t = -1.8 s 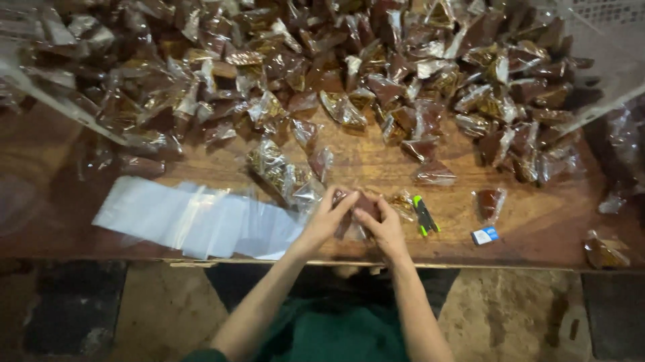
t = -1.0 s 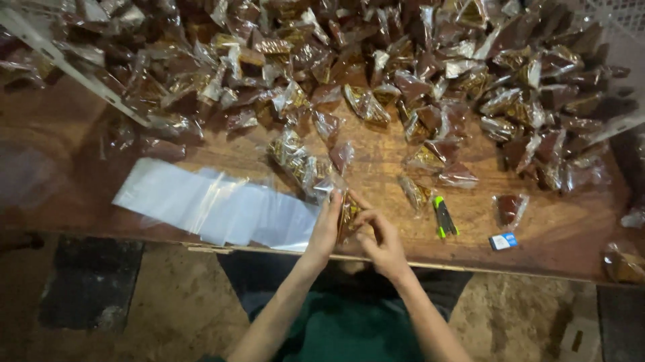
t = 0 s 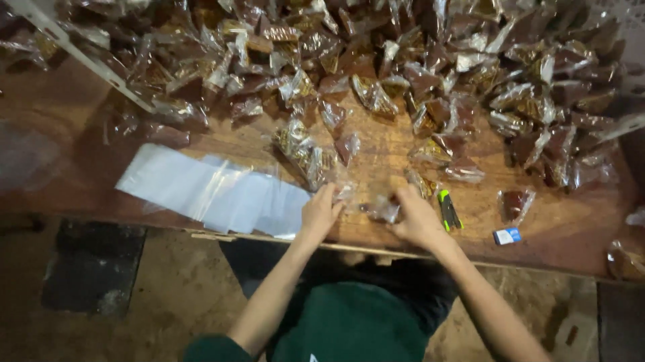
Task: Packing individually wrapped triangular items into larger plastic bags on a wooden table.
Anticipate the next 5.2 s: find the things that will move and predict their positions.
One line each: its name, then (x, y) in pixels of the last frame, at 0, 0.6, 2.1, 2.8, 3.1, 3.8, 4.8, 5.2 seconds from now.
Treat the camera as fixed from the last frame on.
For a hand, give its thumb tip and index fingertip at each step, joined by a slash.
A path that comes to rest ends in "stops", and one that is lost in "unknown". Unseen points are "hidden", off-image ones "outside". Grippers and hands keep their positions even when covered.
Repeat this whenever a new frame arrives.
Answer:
clear plastic bag of wrapped triangles: (310, 163) (307, 164) (303, 167) (327, 159) (351, 192) (363, 182) stops
wrapped brown triangular pieces: (383, 209) (341, 220) hidden hidden hidden hidden hidden hidden
left hand: (344, 205)/(341, 192) (328, 211)/(337, 200) (338, 232)/(335, 238) (345, 175)/(340, 126) (377, 188)/(378, 172) (379, 176)/(376, 154) (349, 223)/(347, 231) (357, 229)/(353, 221)
right hand: (385, 230)/(392, 199) (343, 221)/(337, 201) (328, 204)/(326, 205) (354, 167)/(341, 150) (383, 162)/(367, 151) (399, 153)/(403, 157) (345, 236)/(347, 224) (349, 227)/(352, 218)

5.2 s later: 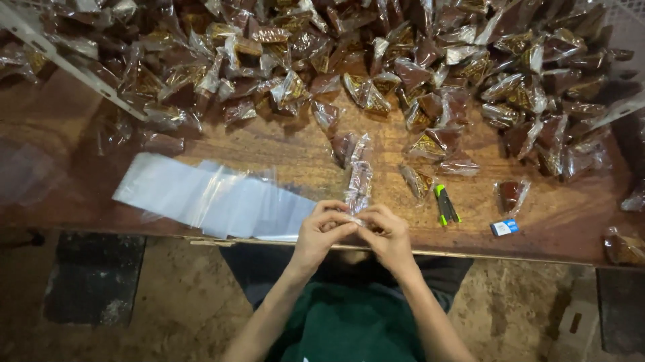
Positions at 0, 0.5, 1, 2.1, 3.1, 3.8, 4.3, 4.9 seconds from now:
clear plastic bag of wrapped triangles: (358, 181) (358, 177) (366, 177) (365, 176) (345, 183) (513, 190) hidden hidden
green and black stapler: (445, 204) (445, 204) (445, 204) (432, 199) (393, 206) (391, 199) stops
heap of wrapped brown triangles: (338, 42) (338, 42) (338, 42) (338, 42) (338, 42) (338, 42) (338, 42) outside
left hand: (358, 228)/(353, 222) (351, 211)/(347, 222) (363, 216)/(361, 208) (402, 206)/(400, 204) (354, 200)/(323, 167) (352, 222)/(348, 199) (284, 174)/(280, 164) (232, 12)/(212, 13)
right hand: (350, 227)/(352, 218) (344, 227)/(347, 209) (367, 210)/(365, 212) (445, 172)/(421, 195) (384, 210)/(395, 199) (535, 205)/(535, 209) (551, 145)/(542, 147) (496, 10)/(519, 0)

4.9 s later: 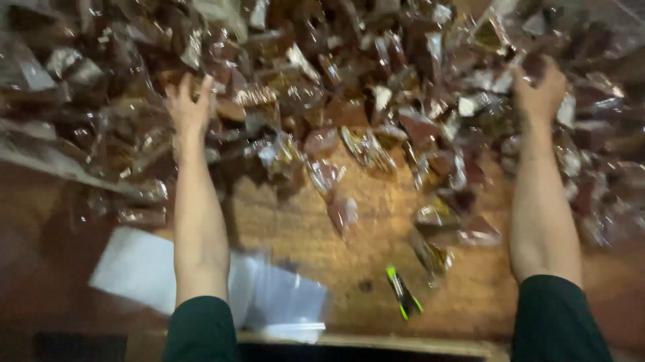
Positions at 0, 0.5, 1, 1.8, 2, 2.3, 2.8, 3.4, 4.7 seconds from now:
green and black stapler: (403, 293) (403, 293) (403, 293) (403, 293) (428, 282) (463, 289) stops
wrapped brown triangular pieces: hidden hidden hidden hidden hidden (366, 276) (370, 279) (366, 264) (395, 297)
heap of wrapped brown triangles: (348, 75) (343, 81) (336, 105) (332, 128) stops
left hand: (208, 77)/(187, 73) (261, 88)/(249, 85) (322, 149)/(311, 114) (312, 208)/(319, 178) (313, 236)/(306, 220) (350, 275)/(346, 268) (313, 239)/(316, 235) (337, 278)/(340, 257) (361, 267)/(358, 266)
right hand: (513, 66)/(540, 54) (426, 64)/(449, 47) (347, 158)/(347, 128) (343, 242)/(347, 220) (376, 272)/(382, 263) (357, 274)/(363, 265) (364, 292)/(373, 275) (364, 277)/(370, 245) (388, 315)/(384, 288)

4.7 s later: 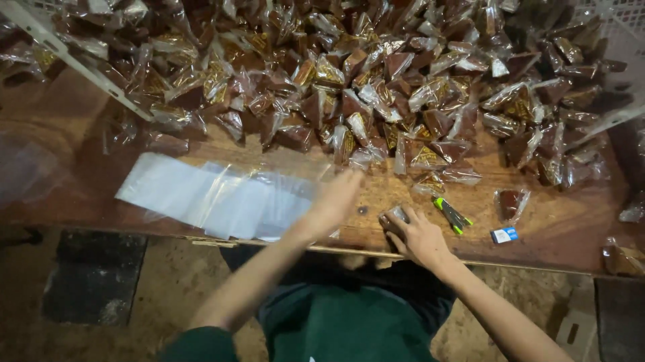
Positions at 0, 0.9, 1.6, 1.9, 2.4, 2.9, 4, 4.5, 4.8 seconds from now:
clear plastic bag: (297, 196) (309, 190) (312, 186) (308, 179) (327, 195) (344, 184) stops
wrapped brown triangular pieces: (394, 220) (361, 203) (343, 209) (344, 201) (331, 199) hidden hidden hidden hidden
wrapped brown triangular pieces: hidden hidden hidden hidden hidden (390, 188) (397, 196) (391, 199) (408, 212)
left hand: (369, 184)/(365, 188) (347, 222)/(340, 231) (358, 237)/(352, 242) (327, 188)/(323, 184) (307, 133)/(298, 129) (394, 172)/(376, 150) (371, 198)/(400, 192) (369, 192)/(374, 201) (366, 202)/(364, 187)
right hand: (388, 235)/(385, 214) (355, 204)/(359, 195) (352, 214)/(349, 204) (350, 219)/(358, 215) (358, 229)/(349, 224) (397, 204)/(404, 188) (419, 192)/(398, 196) (397, 194)/(387, 184) (400, 223)/(411, 195)

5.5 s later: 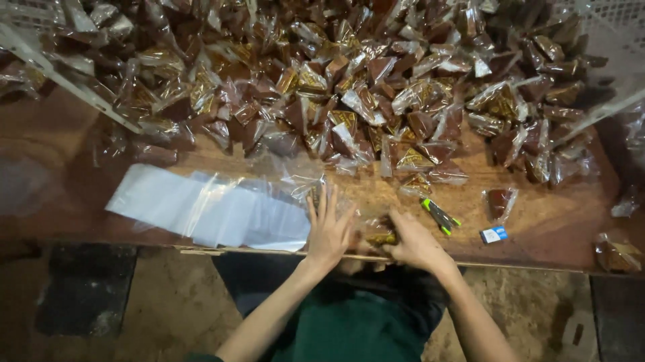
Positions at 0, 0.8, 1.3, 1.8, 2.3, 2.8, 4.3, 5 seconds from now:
clear plastic bag: (307, 193) (301, 187) (301, 186) (299, 183) (315, 186) (320, 183) (293, 203) (291, 190)
wrapped brown triangular pieces: (379, 233) (373, 230) (403, 235) (367, 232) (342, 210) hidden hidden hidden
left hand: (351, 220)/(355, 205) (350, 222)/(353, 212) (352, 225)/(354, 195) (357, 215)/(355, 205) (353, 239)/(346, 188) (335, 226)/(351, 189) (313, 185)/(305, 163) (361, 150)/(356, 112)
right hand: (382, 252)/(384, 221) (370, 255)/(367, 193) (405, 251)/(402, 212) (364, 246)/(366, 193) (347, 200)/(344, 207) (345, 240)/(355, 249) (338, 225)/(332, 208) (384, 235)/(377, 232)

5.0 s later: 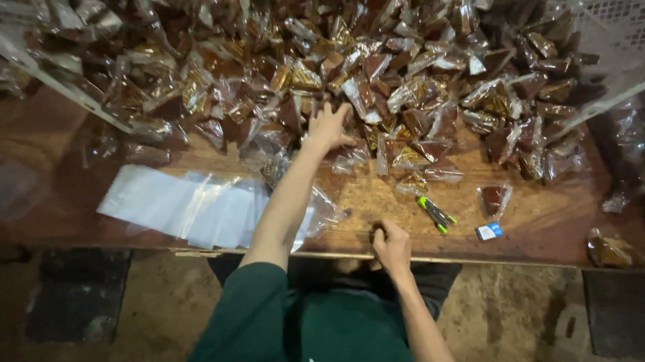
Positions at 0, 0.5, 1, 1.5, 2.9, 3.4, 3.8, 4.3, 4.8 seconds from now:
clear plastic bag: (300, 191) (300, 191) (300, 191) (300, 191) (282, 182) (276, 183) (267, 177) (279, 180) (279, 180)
wrapped brown triangular pieces: hidden (376, 196) (379, 181) (342, 162) (357, 212) (368, 227) (319, 236) (321, 217) (327, 215)
left hand: (356, 145)/(351, 107) (380, 197)/(379, 189) (369, 193)/(367, 174) (329, 159)/(318, 142) (325, 234)/(316, 204) (315, 229)/(319, 209) (310, 219)/(313, 212) (304, 222)/(298, 222) (320, 225)/(315, 234)
right hand: (380, 231)/(372, 227) (388, 194)/(384, 183) (389, 181)/(387, 184) (345, 170)/(349, 165) (361, 221)/(357, 193) (370, 232)/(361, 219) (319, 242)/(303, 229) (325, 213)/(323, 200) (331, 205)/(334, 200)

